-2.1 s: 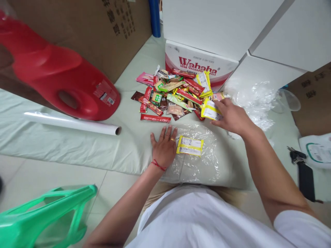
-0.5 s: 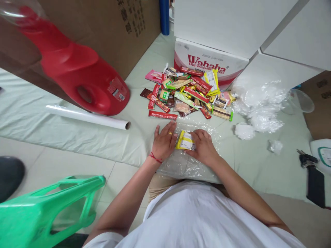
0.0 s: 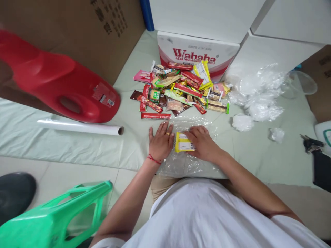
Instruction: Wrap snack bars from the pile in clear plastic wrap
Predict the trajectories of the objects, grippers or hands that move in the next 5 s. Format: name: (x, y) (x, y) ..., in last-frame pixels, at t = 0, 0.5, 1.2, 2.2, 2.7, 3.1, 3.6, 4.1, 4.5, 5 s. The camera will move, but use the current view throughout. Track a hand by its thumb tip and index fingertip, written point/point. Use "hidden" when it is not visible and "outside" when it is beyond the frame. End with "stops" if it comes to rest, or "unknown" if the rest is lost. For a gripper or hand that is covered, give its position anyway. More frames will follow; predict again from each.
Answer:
yellow snack packet: (186, 142) (188, 142) (188, 142) (190, 138) (193, 142) (191, 142) (192, 143) (188, 141) stops
clear plastic wrap sheet: (187, 150) (187, 150) (188, 145) (193, 136) (195, 137) (195, 138) (197, 137) (195, 142) (191, 144) (190, 144)
left hand: (172, 134)/(174, 125) (173, 171)/(178, 163) (159, 161)/(163, 162) (195, 139)/(191, 130) (191, 137)/(191, 138) (193, 135)/(183, 120) (194, 136)/(182, 115) (187, 133)/(175, 116) (170, 140)/(178, 136) (146, 147)/(151, 144)
right hand: (187, 151)/(183, 133) (216, 171)/(210, 162) (217, 156)/(211, 157) (207, 132)/(209, 135) (191, 121)/(189, 112) (188, 119)/(188, 119) (188, 119)/(190, 120) (190, 148)/(184, 147) (190, 148)/(186, 149) (191, 158)/(183, 155)

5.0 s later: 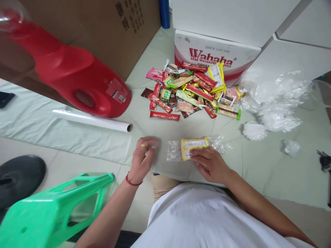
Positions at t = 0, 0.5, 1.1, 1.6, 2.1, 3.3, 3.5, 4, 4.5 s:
yellow snack packet: (194, 147) (193, 148) (195, 146) (196, 146) (196, 146) (193, 143) (195, 145) (193, 138) (210, 149)
clear plastic wrap sheet: (197, 147) (198, 148) (205, 146) (207, 147) (204, 147) (194, 143) (196, 146) (193, 138) (209, 149)
left hand: (154, 147)/(159, 144) (177, 146)/(174, 149) (194, 154)/(196, 144) (195, 155)/(198, 143) (195, 155)/(198, 143) (186, 159)/(194, 154) (198, 170)/(200, 147) (186, 148)/(192, 138) unknown
right hand: (198, 164)/(190, 159) (196, 163)/(187, 157) (237, 135)/(233, 135) (231, 139)/(229, 139) (214, 145)/(216, 145) (190, 163)/(186, 151) (191, 175)/(186, 160) (213, 165)/(208, 166) (215, 150)/(203, 145)

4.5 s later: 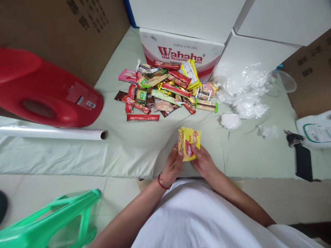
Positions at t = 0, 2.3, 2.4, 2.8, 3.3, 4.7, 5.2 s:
yellow snack packet: (189, 144) (273, 85) stops
clear plastic wrap sheet: (189, 144) (273, 85) stops
clear plastic wrap sheet: (268, 131) hidden (269, 134) (221, 141) (203, 136) (199, 139) (197, 139)

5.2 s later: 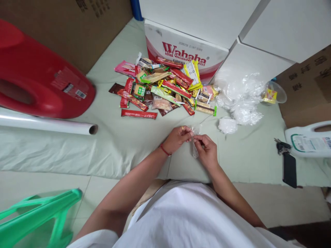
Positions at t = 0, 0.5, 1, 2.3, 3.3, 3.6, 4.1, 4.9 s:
clear plastic wrap sheet: (195, 141) (196, 143) (196, 141) (199, 142) (194, 142) (193, 144) (190, 142) (199, 153)
left hand: (196, 134)/(192, 134) (196, 133)/(192, 137) (198, 134)/(189, 135) (191, 129)/(186, 130) (190, 147)/(190, 151) (179, 144)/(178, 145) (166, 154)/(166, 150) (184, 154)/(184, 142)
right hand: (196, 140)/(192, 140) (203, 133)/(201, 136) (200, 131)/(200, 133) (211, 136)/(209, 135) (202, 146)/(207, 135) (207, 146)/(210, 135) (213, 145)/(214, 140) (201, 166)/(190, 168)

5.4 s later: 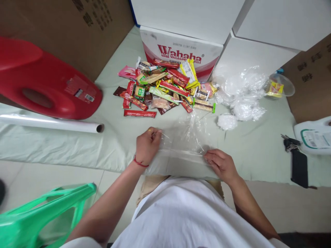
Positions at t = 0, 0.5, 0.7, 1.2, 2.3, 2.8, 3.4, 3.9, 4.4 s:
clear plastic wrap sheet: (185, 141) (182, 145) (189, 149) (181, 146) (177, 146) stops
green-ended cracker bar: (204, 105) (204, 105) (204, 105) (204, 105) (202, 111) (203, 117) stops
stack of yellow snack packets: (189, 72) (189, 72) (189, 72) (189, 72) (189, 72) (188, 72) (197, 101) (181, 140) (182, 140)
left hand: (160, 132)/(160, 136) (150, 149)/(155, 140) (160, 153)/(174, 146) (159, 152)/(159, 140) (169, 132)/(173, 122) stops
right hand: (208, 159)/(201, 158) (210, 164)/(203, 163) (222, 173)/(213, 159) (194, 143)/(195, 129) (200, 115)/(206, 112) (194, 76)/(199, 78) (199, 102)/(197, 93) (181, 148)/(180, 129) (186, 148)/(181, 132)

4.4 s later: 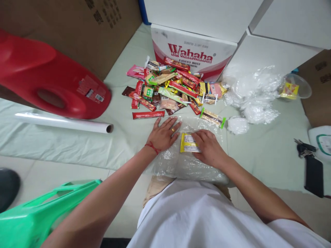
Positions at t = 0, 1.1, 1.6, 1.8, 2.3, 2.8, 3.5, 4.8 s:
clear plastic wrap sheet: (189, 153) (185, 148) (187, 150) (185, 150) (185, 150) (185, 150) (184, 148) (186, 149)
stack of yellow snack packets: (191, 143) (208, 186) (231, 147) (198, 145) (180, 144) (180, 145) (184, 148) (184, 148)
left hand: (178, 133)/(182, 123) (185, 137)/(191, 130) (169, 140)/(170, 128) (166, 139)/(168, 128) (166, 139)/(168, 128) (165, 138)/(168, 127) (152, 175)/(160, 163) (165, 140)/(163, 131)
right hand: (195, 151)/(191, 134) (212, 201)/(199, 167) (228, 156)/(221, 134) (199, 153)/(198, 131) (180, 155)/(182, 134) (182, 157)/(182, 141) (202, 181)/(195, 180) (211, 158)/(209, 158)

